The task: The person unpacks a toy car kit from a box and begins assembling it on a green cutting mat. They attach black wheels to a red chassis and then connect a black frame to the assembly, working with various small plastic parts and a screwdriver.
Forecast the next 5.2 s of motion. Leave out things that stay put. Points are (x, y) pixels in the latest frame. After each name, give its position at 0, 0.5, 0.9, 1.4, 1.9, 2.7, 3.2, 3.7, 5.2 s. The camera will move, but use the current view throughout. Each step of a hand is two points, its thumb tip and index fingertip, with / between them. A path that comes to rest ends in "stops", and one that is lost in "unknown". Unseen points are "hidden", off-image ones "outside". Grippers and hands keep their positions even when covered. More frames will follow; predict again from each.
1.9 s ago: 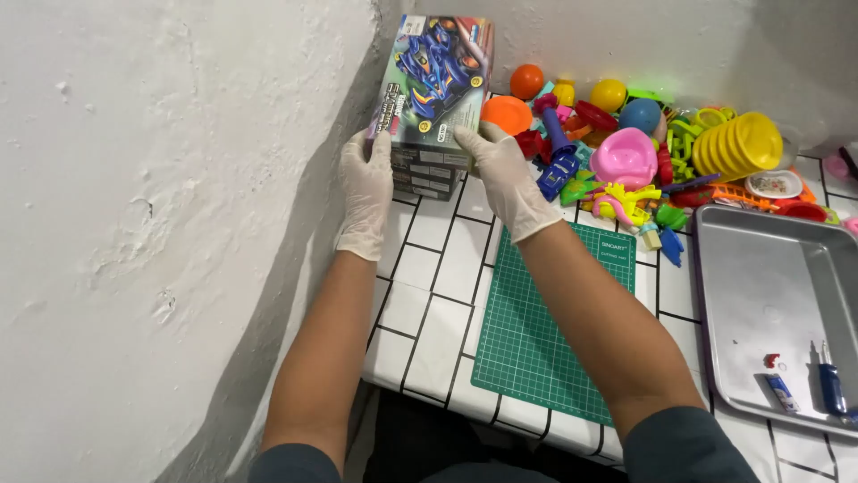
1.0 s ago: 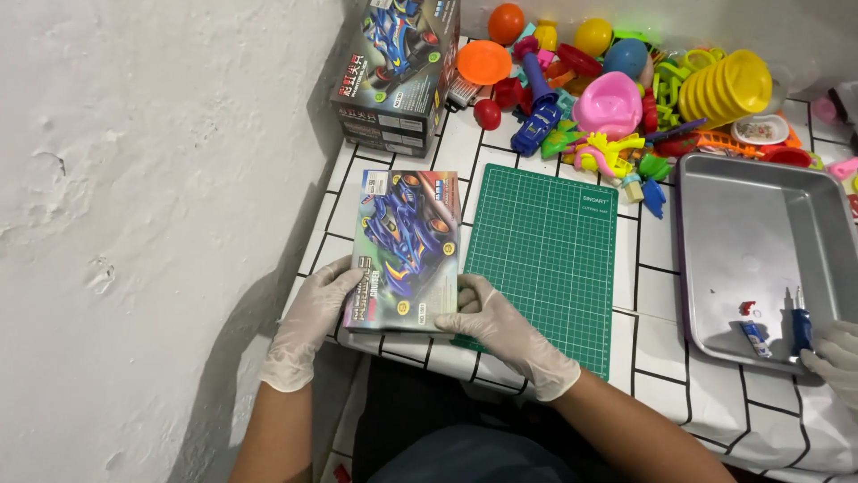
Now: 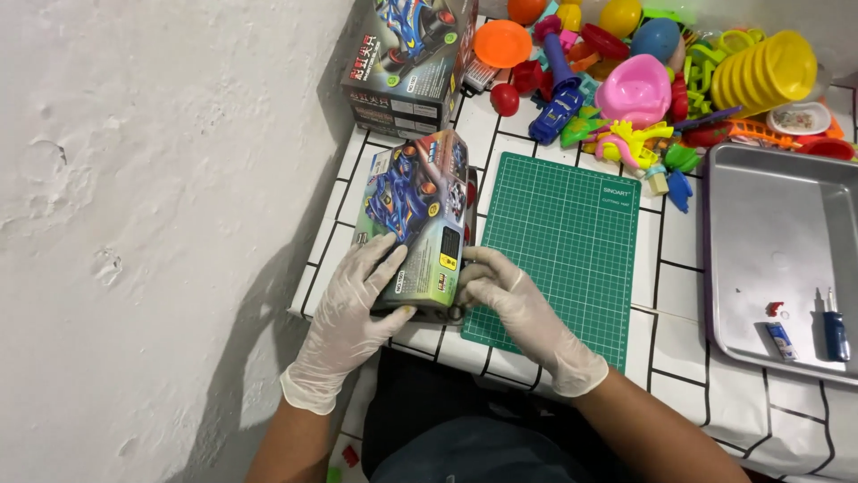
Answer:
printed cardboard box lid: (413, 221) (384, 193) (331, 184) (391, 207) (409, 209) (408, 207) (410, 207) (380, 207) hidden
grey cardboard box base: (449, 311) (424, 248) (443, 252) (662, 240) (847, 237) (836, 168) outside (474, 231) (382, 211)
black toy car chassis: hidden (400, 270) (418, 281) (620, 269) (824, 273) (747, 274) stops
red toy car body shell: hidden (447, 216) (461, 221) (695, 200) outside (752, 219) stops
sticker sheet: hidden hidden (421, 210) (630, 178) (821, 207) (766, 204) stops
bunch of black wheels and small parts: hidden (444, 268) (464, 272) (680, 275) outside (786, 271) stops
left hand: (415, 310)/(408, 245) (361, 278)/(347, 241) (340, 263)/(259, 255) (362, 271)/(312, 254) (381, 275)/(328, 255) (381, 274)/(337, 254) (386, 271)/(353, 250) (445, 326)/(405, 259) (534, 380)/(480, 413)
right hand: (467, 287)/(459, 252) (453, 264)/(466, 270) (490, 256)/(493, 246) (761, 269)/(754, 232) outside (800, 226)/outside outside (531, 257)/(527, 230) (523, 294)/(545, 251)

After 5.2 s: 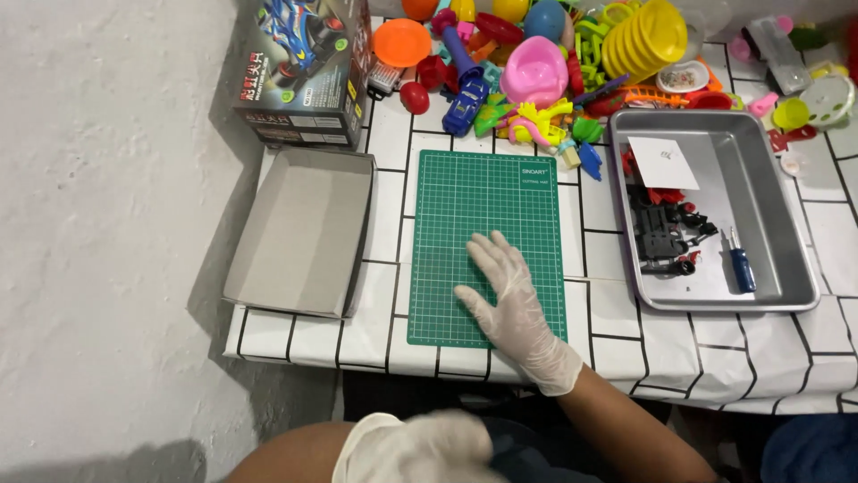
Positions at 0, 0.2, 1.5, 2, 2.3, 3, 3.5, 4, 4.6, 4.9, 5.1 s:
black toy car chassis: (657, 229) (657, 229) (657, 229) (657, 229) (657, 229) (653, 218) (672, 211) (682, 219) (703, 209) (709, 210) (710, 206)
red toy car body shell: (650, 185) (650, 185) (650, 185) (647, 166) (654, 155) stops
sticker sheet: (662, 162) (662, 162) (717, 155) (705, 161) stops
left hand: (460, 380)/(409, 425) (429, 434)/(524, 452) (457, 193)/(457, 163) (455, 189)/(457, 163) (456, 192)/(457, 165) (456, 192)/(458, 166) (456, 191)/(458, 167) (456, 192)/(459, 167) (458, 192)/(462, 170) stops
right hand: (454, 290)/(469, 244) (527, 275)/(551, 227) (725, 175)/(744, 175) (643, 191)/(664, 187) (669, 171)/(672, 177) (638, 249)/(678, 229) (671, 238)/(692, 221) (706, 238)/(698, 230) (734, 236)/(722, 225) (739, 232)/(729, 232) (742, 231)/(723, 226)

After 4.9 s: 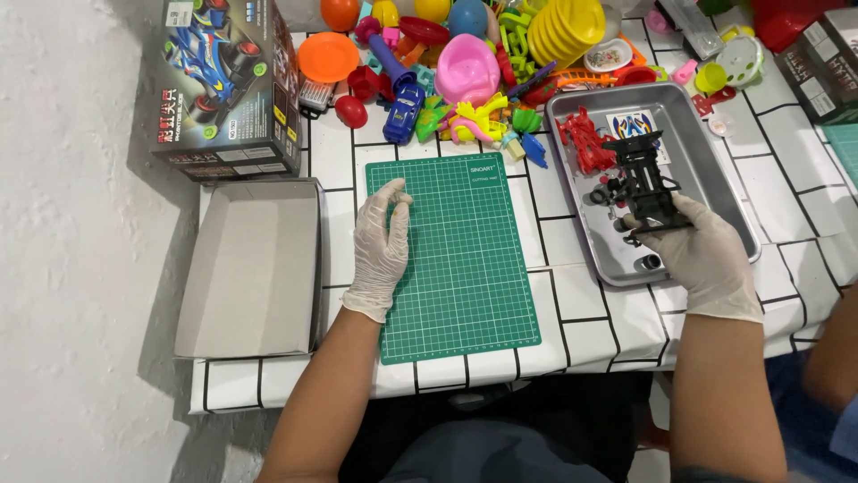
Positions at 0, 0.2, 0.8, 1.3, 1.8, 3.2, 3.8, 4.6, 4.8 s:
black toy car chassis: (646, 182) (646, 179) (625, 196) (471, 230) (445, 238) stops
left hand: (402, 206)/(403, 182) (404, 206)/(406, 185) (545, 241)/(546, 216) (457, 228)/(450, 212) (427, 231)/(422, 224) (444, 238)/(434, 190) (443, 238)/(436, 190) (446, 240)/(436, 186) (444, 232)/(433, 183)
right hand: (677, 199)/(668, 200) (679, 198)/(662, 195) (653, 227)/(622, 213) (491, 247)/(487, 219) (476, 259)/(466, 234) (462, 234)/(448, 201) (462, 235)/(448, 203) (476, 230)/(462, 198) (481, 232)/(468, 203)

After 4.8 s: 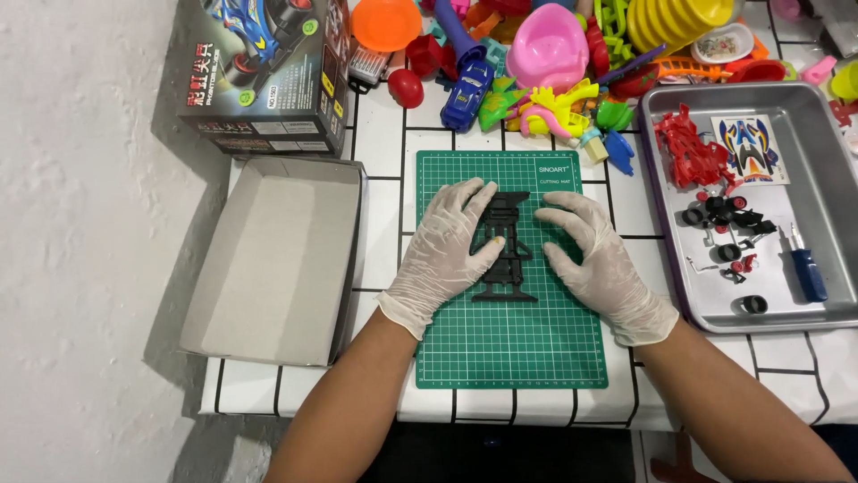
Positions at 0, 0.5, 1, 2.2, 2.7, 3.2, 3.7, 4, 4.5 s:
left hand: (501, 241)/(496, 181) (493, 232)/(493, 182) (494, 231)/(495, 183) (481, 240)/(492, 186) (480, 241)/(492, 187) (481, 242)/(492, 188) (483, 242)/(493, 189) (484, 241)/(493, 186) (496, 225)/(492, 192)
right hand: (545, 245)/(535, 210) (536, 253)/(524, 215) (528, 261)/(521, 232) (529, 259)/(525, 235) (528, 260)/(524, 238) (529, 260)/(523, 238) (529, 260)/(524, 237) (529, 261)/(525, 238) (561, 237)/(555, 229)

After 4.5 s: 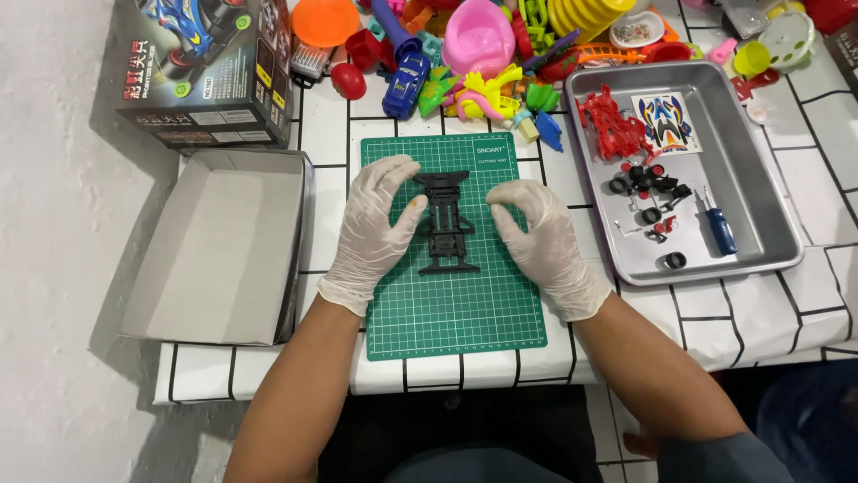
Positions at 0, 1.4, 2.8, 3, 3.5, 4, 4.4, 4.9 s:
left hand: (426, 197)/(420, 167) (402, 189)/(407, 186) (422, 196)/(421, 189) (433, 215)/(432, 192) (434, 223)/(434, 198) (436, 219)/(436, 197) (435, 205)/(435, 186) (434, 197)/(433, 184)
right hand: (491, 207)/(483, 199) (638, 225)/(641, 234) (479, 275)/(478, 267) (486, 267)/(479, 256) (472, 275)/(472, 264) (474, 270)/(474, 262) (530, 261)/(512, 233) (678, 208)/(674, 199)

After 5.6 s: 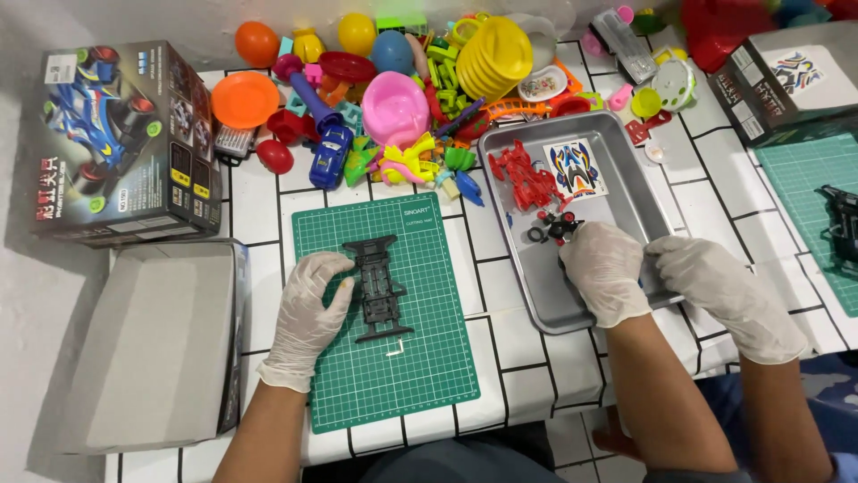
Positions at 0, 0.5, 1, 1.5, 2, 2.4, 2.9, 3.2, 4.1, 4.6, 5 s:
thin metal axle rod: hidden hidden hidden hidden hidden (525, 200) (369, 330) (344, 349) (331, 365) (335, 365) (322, 357)
left hand: (351, 277)/(353, 265) (345, 280)/(348, 268) (344, 276)/(346, 268) (343, 276)/(346, 267) (337, 277)/(340, 267) (333, 279)/(328, 261) (389, 370)/(348, 295) (367, 381)/(330, 316) (343, 401)/(318, 342) (350, 396)/(322, 335) (337, 376)/(315, 321)
right hand: (569, 244)/(578, 250) (579, 261)/(580, 259) (572, 202)/(565, 196) (568, 201)/(565, 199) (545, 201)/(566, 201) (531, 199)/(527, 206) (368, 328)/(375, 332) (342, 348)/(352, 353) (326, 374)/(337, 377) (330, 367)/(341, 372) (371, 315)/(364, 307)

